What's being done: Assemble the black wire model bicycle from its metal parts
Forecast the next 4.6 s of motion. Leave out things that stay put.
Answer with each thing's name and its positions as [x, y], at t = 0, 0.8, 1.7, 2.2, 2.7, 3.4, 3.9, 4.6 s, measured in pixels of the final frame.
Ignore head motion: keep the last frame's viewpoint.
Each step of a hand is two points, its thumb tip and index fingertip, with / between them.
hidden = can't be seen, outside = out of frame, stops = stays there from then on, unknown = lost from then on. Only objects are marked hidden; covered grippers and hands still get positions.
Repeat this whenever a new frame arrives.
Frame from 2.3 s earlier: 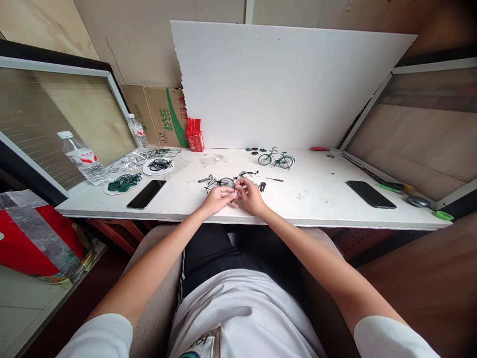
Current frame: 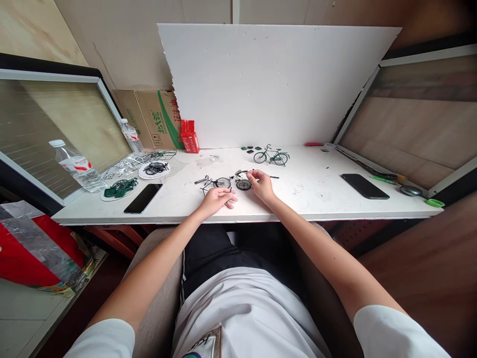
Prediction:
right hand: [248, 173]/[246, 176] [258, 177]/[257, 174] [242, 177]/[241, 177] [241, 178]/[241, 181] [235, 174]/[236, 179] [230, 182]/[229, 186] stops

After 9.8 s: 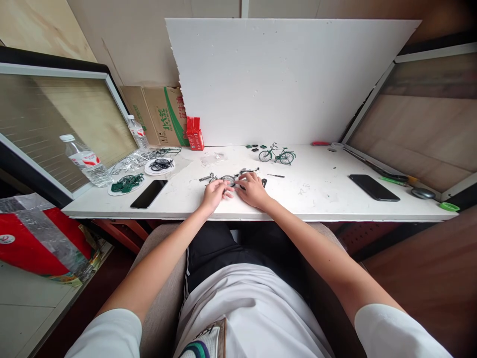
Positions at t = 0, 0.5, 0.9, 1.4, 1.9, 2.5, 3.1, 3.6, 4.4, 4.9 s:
left hand: [228, 181]/[229, 184] [230, 182]/[230, 185] [230, 183]/[231, 186] [232, 184]/[233, 188] [233, 185]/[234, 188] [233, 185]/[234, 189] [237, 187]/[238, 188] [238, 188]/[239, 189] [239, 188]/[239, 196] [239, 188]/[238, 196]

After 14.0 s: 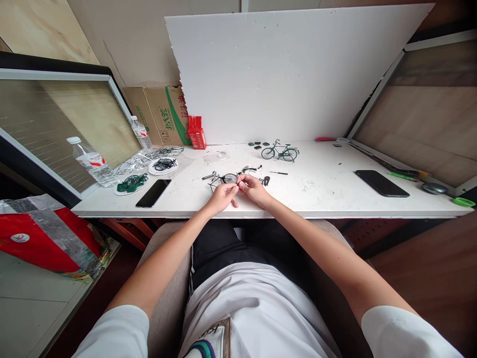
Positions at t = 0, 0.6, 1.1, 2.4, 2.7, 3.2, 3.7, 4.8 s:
left hand: [241, 187]/[241, 192] [238, 185]/[240, 187] [239, 186]/[240, 191] [232, 180]/[234, 185] stops

